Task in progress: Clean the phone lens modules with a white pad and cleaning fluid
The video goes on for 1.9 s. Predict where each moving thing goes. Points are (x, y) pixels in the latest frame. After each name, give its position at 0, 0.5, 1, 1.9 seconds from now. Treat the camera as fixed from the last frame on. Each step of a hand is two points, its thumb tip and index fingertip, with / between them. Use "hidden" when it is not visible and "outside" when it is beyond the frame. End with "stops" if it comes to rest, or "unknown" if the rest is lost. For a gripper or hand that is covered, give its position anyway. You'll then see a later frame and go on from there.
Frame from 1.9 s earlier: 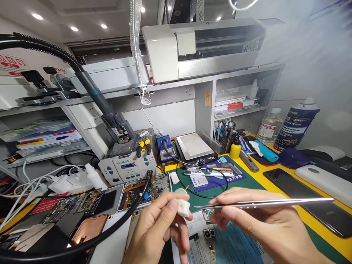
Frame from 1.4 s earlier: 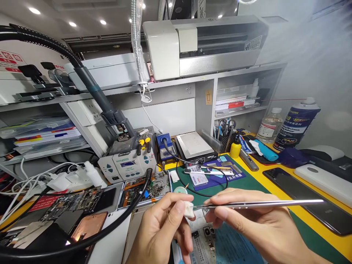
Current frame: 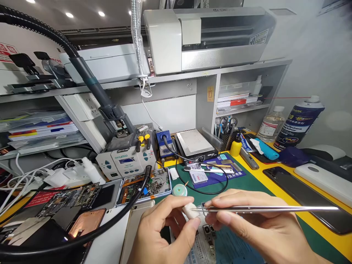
left hand: (195, 218)/(193, 202) (196, 219)/(194, 204) (199, 219)/(196, 208) (195, 219)/(197, 211)

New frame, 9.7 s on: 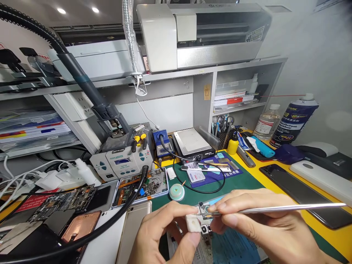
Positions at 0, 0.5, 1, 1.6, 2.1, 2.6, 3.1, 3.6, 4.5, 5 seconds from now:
small white cleaning pad: hidden hidden (190, 217) (192, 221) (192, 221) (191, 220) (194, 219) (195, 221) (181, 204) (188, 214)
long metal tweezers: (274, 209) (274, 209) (271, 210) (266, 213) (268, 214) (268, 216) (263, 220) (264, 223) (271, 206) (271, 204)
right hand: (222, 218)/(213, 215) (224, 216)/(221, 214) (224, 214)/(222, 213) (224, 220)/(224, 218) (223, 222)/(223, 217) (223, 221)/(223, 216) (222, 229)/(218, 224) (219, 230)/(214, 224) (223, 213)/(220, 214) (220, 208)/(215, 208)

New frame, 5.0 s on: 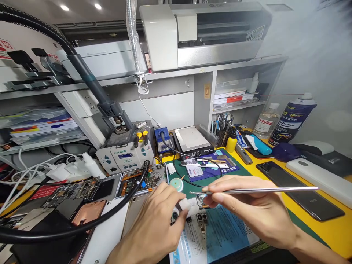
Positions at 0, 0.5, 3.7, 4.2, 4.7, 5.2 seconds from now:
long metal tweezers: (256, 191) (252, 202) (245, 155) (268, 180) (251, 191) (251, 191)
left hand: (185, 209)/(189, 202) (193, 200)/(192, 212) unknown
right hand: (212, 195)/(207, 194) (209, 213)/(200, 211) (214, 154)/(209, 153) (247, 175)/(243, 168) (245, 176)/(242, 168) (231, 144)/(233, 141)

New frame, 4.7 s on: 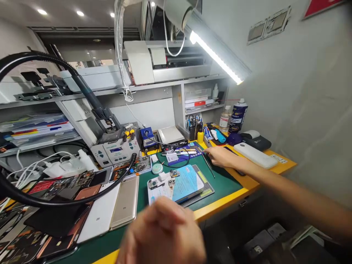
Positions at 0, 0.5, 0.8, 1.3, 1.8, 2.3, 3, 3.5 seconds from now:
yellow squeeze bottle with black nozzle: (201, 136) (199, 133) (202, 131) (196, 159) (189, 179) (190, 176) (184, 168) (184, 166)
left hand: (169, 230)/(171, 209) (157, 177)/(156, 170) (160, 178)/(157, 173) (164, 175)/(161, 173) (160, 175)/(159, 172) (158, 179)/(161, 174) (160, 182)/(164, 175) (160, 182)/(165, 174)
right hand: (206, 155)/(204, 151) (198, 135)/(200, 133) (200, 130)/(202, 128) (197, 163)/(203, 160) (196, 185)/(194, 180) (197, 183)/(194, 178) (194, 172)/(189, 169) (192, 170)/(192, 169)

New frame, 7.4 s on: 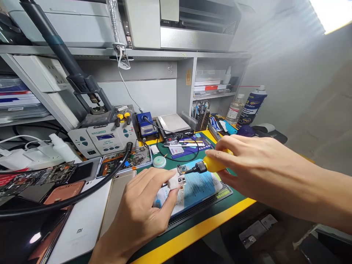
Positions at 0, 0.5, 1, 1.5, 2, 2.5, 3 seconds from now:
small white cleaning pad: (174, 182) (173, 181) (172, 181) (161, 174) (162, 174) (167, 175) (173, 169)
yellow squeeze bottle with black nozzle: hidden hidden hidden (212, 124) (210, 126) (216, 116) (216, 116)
left hand: (172, 186)/(177, 177) (171, 185)/(177, 177) (168, 185)/(173, 175) (165, 176)/(162, 168) (164, 180)/(162, 169) (168, 183)/(165, 173) (168, 185)/(159, 164)

